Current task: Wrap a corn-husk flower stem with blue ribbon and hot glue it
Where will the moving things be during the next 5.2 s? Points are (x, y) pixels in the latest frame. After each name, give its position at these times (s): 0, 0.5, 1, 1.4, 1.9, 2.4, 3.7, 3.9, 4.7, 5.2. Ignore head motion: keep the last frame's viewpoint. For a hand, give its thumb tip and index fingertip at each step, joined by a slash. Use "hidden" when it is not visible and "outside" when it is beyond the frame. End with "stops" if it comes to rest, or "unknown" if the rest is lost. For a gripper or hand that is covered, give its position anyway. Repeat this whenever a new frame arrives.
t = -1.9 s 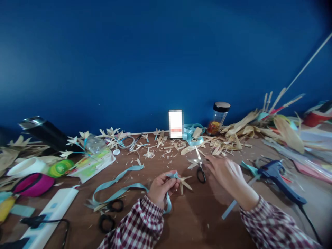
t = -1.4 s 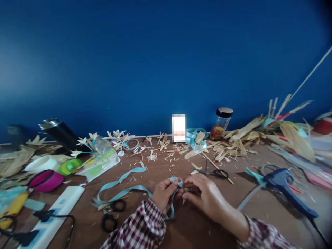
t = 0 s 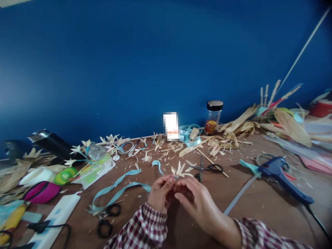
corn-husk flower with blue stem: (180, 173) (182, 178) (181, 189) (184, 188) (183, 180) (183, 178) (182, 177) (183, 177) (184, 172) (176, 180)
left hand: (175, 178)/(173, 178) (180, 188)/(179, 188) (184, 198)/(186, 200) (187, 192)/(189, 205) (183, 190)/(188, 199) (183, 186)/(187, 194) (183, 188)/(187, 193) (183, 189)/(188, 195) (178, 183)/(179, 180) (171, 183)/(174, 181)
right hand: (179, 192)/(178, 189) (179, 184)/(182, 188) (178, 199)/(184, 200) (180, 194)/(185, 200) (180, 187)/(184, 191) (180, 185)/(182, 187) (180, 183)/(180, 188) (181, 183)/(181, 189) (182, 179)/(179, 182) (178, 186)/(178, 193)

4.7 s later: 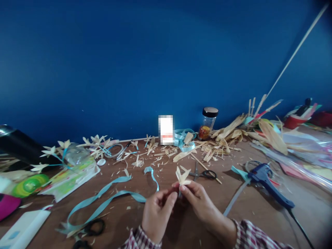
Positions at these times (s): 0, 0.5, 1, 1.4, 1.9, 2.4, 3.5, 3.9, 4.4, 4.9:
corn-husk flower with blue stem: (182, 179) (173, 189) (173, 191) (173, 191) (174, 192) (179, 186) (175, 190) (175, 185) (174, 191) (173, 192)
left hand: (175, 192)/(175, 188) (168, 192)/(171, 191) (168, 191)/(171, 194) (167, 193)/(173, 195) (169, 195)/(174, 197) (167, 193)/(168, 185) (167, 194)/(174, 193) (164, 197)/(166, 191) (173, 192)/(170, 191) (173, 195)/(168, 190)
right hand: (179, 187)/(176, 190) (175, 195)/(175, 204) (177, 196)/(173, 202) (179, 196)/(175, 203) (178, 197)/(176, 206) (179, 190)/(180, 201) (177, 194)/(179, 207) (177, 190)/(176, 196) (175, 192)/(176, 196) (174, 196)/(174, 196)

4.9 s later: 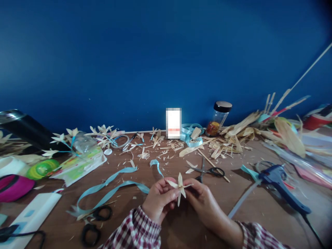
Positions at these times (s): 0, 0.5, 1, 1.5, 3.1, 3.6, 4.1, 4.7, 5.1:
corn-husk flower with blue stem: (181, 187) (183, 182) (180, 187) (180, 189) (183, 178) (185, 177) (185, 177) (185, 177) (193, 167)
left hand: (181, 190)/(175, 184) (193, 211)/(183, 179) (185, 193)/(180, 181) (185, 194)/(181, 196) unknown
right hand: (181, 191)/(181, 190) (183, 187)/(183, 187) (179, 195)/(183, 189) (180, 194)/(186, 191) (190, 187)/(189, 184) unknown

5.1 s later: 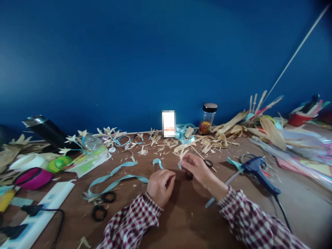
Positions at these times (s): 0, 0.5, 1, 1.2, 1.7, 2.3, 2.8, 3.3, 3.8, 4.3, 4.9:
corn-husk flower with blue stem: (182, 158) (180, 161) (182, 161) (182, 161) (174, 169) (166, 167) (163, 165) (162, 166) (164, 167) stops
blue hot glue gun: (257, 169) (257, 169) (257, 169) (257, 169) (257, 169) (257, 169) (259, 165) (234, 173) (207, 179) (205, 180) (207, 183)
left hand: (173, 175)/(175, 175) (178, 175)/(176, 172) (166, 169)/(169, 167) (164, 169)/(165, 164) (174, 175)/(175, 176) (172, 173)/(169, 171) (169, 170)/(165, 169) (167, 170)/(166, 169) (169, 172)/(168, 171) (170, 172)/(169, 171) (170, 171)/(167, 173)
right hand: (180, 163)/(180, 162) (177, 167)/(180, 167) (178, 166)/(180, 167) (179, 166)/(180, 168) (177, 174)/(178, 167) (238, 174)/(237, 170) (269, 177)/(270, 169) (248, 185)/(235, 179) (219, 187)/(211, 186) (219, 187)/(210, 187) (217, 190)/(210, 197)

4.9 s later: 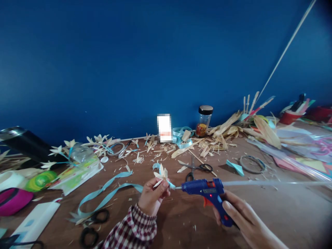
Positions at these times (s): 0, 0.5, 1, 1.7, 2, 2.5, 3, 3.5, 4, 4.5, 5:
corn-husk flower with blue stem: (163, 177) (164, 177) (165, 178) (165, 178) (165, 177) (164, 180) (162, 181) (158, 177) (158, 179) (157, 181) (162, 184)
right hand: (220, 200)/(214, 208) (222, 206)/(216, 202) (220, 201)/(210, 199) (222, 197)/(213, 195) (221, 201)/(210, 203) (222, 203)/(212, 206) (223, 203)/(212, 200) (225, 205)/(214, 207) (219, 201)/(208, 199) (219, 205)/(211, 209) (223, 205)/(211, 205)

